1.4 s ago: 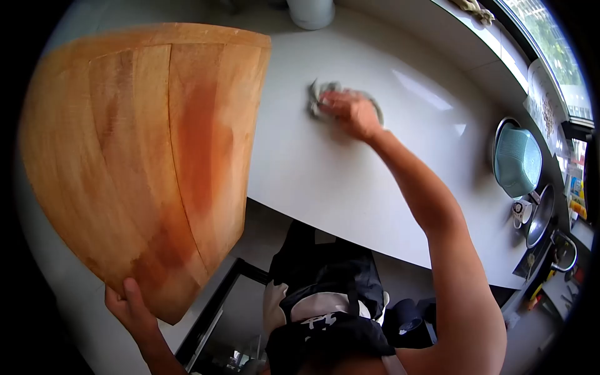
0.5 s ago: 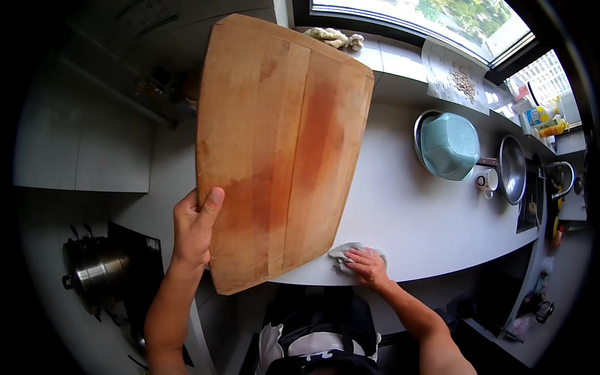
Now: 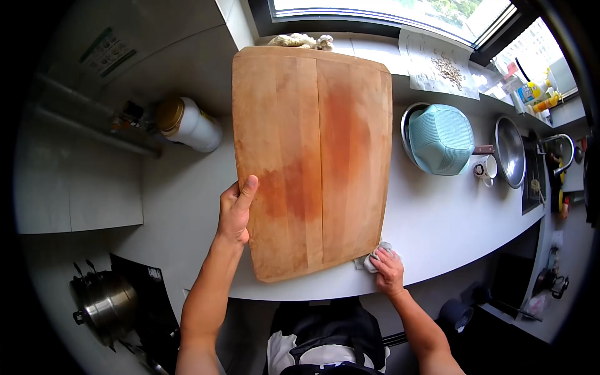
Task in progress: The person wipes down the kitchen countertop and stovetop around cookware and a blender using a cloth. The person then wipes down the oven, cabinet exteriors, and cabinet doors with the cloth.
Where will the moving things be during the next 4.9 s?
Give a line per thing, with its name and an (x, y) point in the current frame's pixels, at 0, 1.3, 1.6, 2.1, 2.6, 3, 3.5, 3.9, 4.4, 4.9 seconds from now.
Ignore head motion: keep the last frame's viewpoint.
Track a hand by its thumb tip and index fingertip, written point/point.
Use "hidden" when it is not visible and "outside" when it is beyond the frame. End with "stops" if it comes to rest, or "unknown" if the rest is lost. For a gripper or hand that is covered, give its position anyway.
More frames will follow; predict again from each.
wooden cutting board: (314, 159) (325, 169) (329, 178) (331, 186) (319, 173) stops
pale grey cleaning cloth: (374, 258) (357, 266) (269, 266) (395, 256) (475, 309) (420, 289) (218, 263) (160, 267) (188, 347) outside
left hand: (253, 173)/(264, 175) (266, 149)/(275, 146) (264, 150)/(267, 150) (258, 152)/(250, 155) (258, 330)/(260, 333) (274, 358)/(278, 359) outside outside outside outside
right hand: (382, 267)/(372, 257) (351, 281)/(353, 266) (269, 280)/(261, 267) (397, 272)/(397, 257) (479, 292)/(477, 291) (424, 294)/(423, 285) (223, 275)/(213, 261) (171, 278)/(160, 269) (200, 355)/(185, 349) outside

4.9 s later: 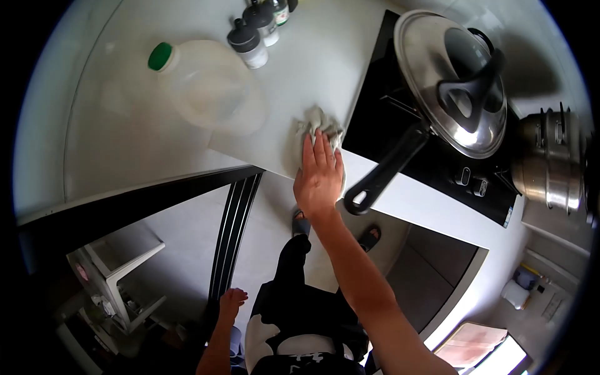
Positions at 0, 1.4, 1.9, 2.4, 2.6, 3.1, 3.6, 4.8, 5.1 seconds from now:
pale grey cleaning cloth: (319, 133) (352, 25) (347, 34) outside outside (299, 40) (279, 80) (476, 221) (440, 167)
steel wok with lid and black handle: (452, 84) (452, 84) (452, 84) (452, 84) (452, 84) (452, 84) (452, 84) (452, 84) (473, 73)
translucent plastic jug with green cap: (211, 86) (208, 95) (211, 92) (209, 91) (209, 88) (196, 76) (175, 86) (234, 80) (234, 80)
left hand: (236, 287)/(242, 290) (204, 136)/(198, 118) (208, 132)/(203, 113) (209, 134)/(203, 117) (207, 127)/(206, 116) (193, 121)/(194, 107) (172, 135)/(173, 119) (261, 152)/(248, 129) (408, 94)/(393, 72)
right hand: (309, 166)/(310, 134) (336, 31)/(355, 20) (326, 39)/(343, 26) outside (324, 4)/outside (291, 58)/(282, 46) (274, 105)/(263, 89) (467, 229)/(478, 217) (437, 191)/(453, 168)

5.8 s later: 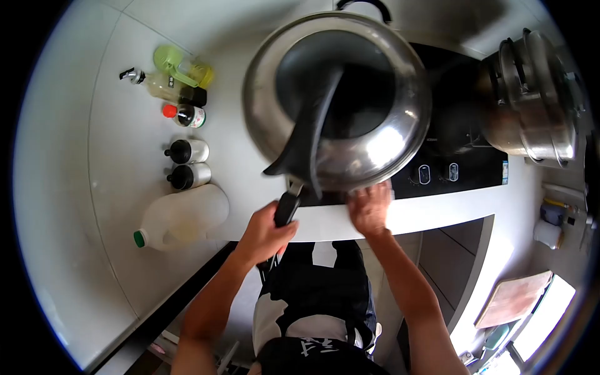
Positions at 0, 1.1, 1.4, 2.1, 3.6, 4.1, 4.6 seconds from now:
pale grey cleaning cloth: (377, 191) (301, 74) (282, 51) (301, 33) (432, 129) (439, 60) (445, 52)
steel wok with lid and black handle: (336, 101) (230, 131) (221, 132) (229, 100) (357, 87) (364, 83) (362, 80)
left hand: (296, 221)/(290, 220) (232, 283)/(224, 288) (222, 280)/(216, 290) (253, 264)/(250, 281) (334, 221)/(327, 224) (347, 217)/(341, 216) (350, 215)/(343, 217)
right hand: (354, 192)/(357, 171) (262, 114)/(267, 99) (266, 63)/(270, 55) (321, 41)/(295, 37) (434, 152)/(427, 133) (426, 65)/(435, 50) (432, 47)/(443, 41)

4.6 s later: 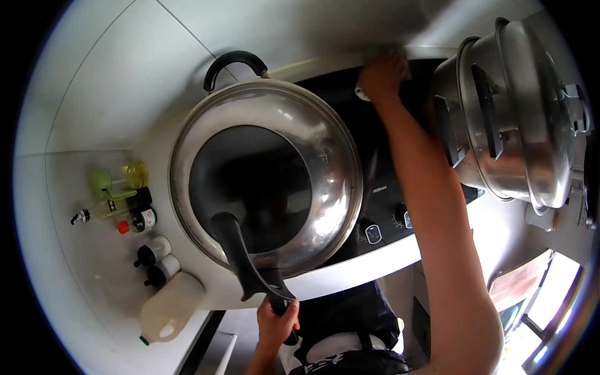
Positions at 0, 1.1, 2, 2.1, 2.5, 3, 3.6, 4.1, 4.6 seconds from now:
pale grey cleaning cloth: (386, 64) (386, 207) (326, 273) (342, 283) (412, 192) (490, 163) (503, 132) (487, 92) (458, 46)
steel wok with lid and black handle: (265, 180) (277, 190) (277, 196) stops
left hand: (295, 299)/(290, 302) (293, 299)/(287, 298) (269, 335)/(270, 329) (278, 334)/(279, 329) (369, 310)/(367, 308) (449, 235)/(450, 227) (456, 198)/(455, 180) stops
right hand: (369, 63)/(382, 49) (391, 233)/(385, 215) (342, 280)/(327, 274) (360, 275)/(346, 272) (427, 205)/(417, 194) (489, 172)/(489, 161) (497, 144)/(506, 129) (467, 81)/(467, 67) (466, 55)/(459, 54)

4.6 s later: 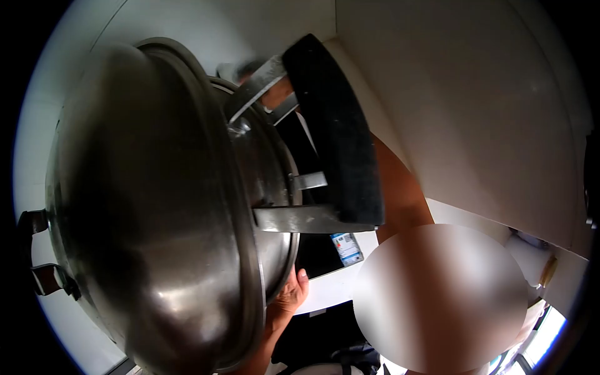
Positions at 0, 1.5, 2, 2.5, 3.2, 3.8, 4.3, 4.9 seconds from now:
pale grey cleaning cloth: (238, 72) (376, 253) (295, 288) (245, 290) (231, 300) (194, 296) (215, 329) outside
left hand: (303, 269)/(290, 250) (290, 305)/(278, 291) (310, 335)/(312, 330) (283, 318)/(296, 313) (246, 308)/(251, 300) (210, 310)/(205, 300) (219, 331)/(215, 323) outside
right hand: (263, 72)/(251, 78) (372, 273)/(364, 264) (308, 301)/(294, 295) (263, 298)/(245, 297) (248, 314)/(231, 307) (209, 307)/(195, 302) (224, 334)/(217, 333) outside

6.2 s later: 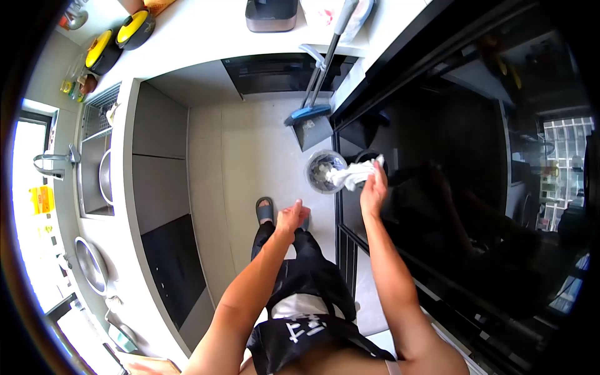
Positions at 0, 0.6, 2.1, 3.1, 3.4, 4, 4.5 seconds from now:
pale grey cleaning cloth: (354, 173) (347, 186) (181, 158) (158, 54) (153, 49) (128, 65) (133, 62)
left hand: (297, 200)/(305, 206) (309, 188)/(315, 191) (168, 162)/(172, 161) (140, 73)/(142, 79) (135, 75)/(136, 77) (125, 71)/(123, 65) (132, 65)/(130, 58)
right hand: (366, 173)/(368, 164) (360, 180)/(359, 176) (188, 124)/(192, 130) (189, 31)/(199, 30) (175, 28)/(181, 23) (130, 71)/(129, 61) (137, 65)/(136, 58)

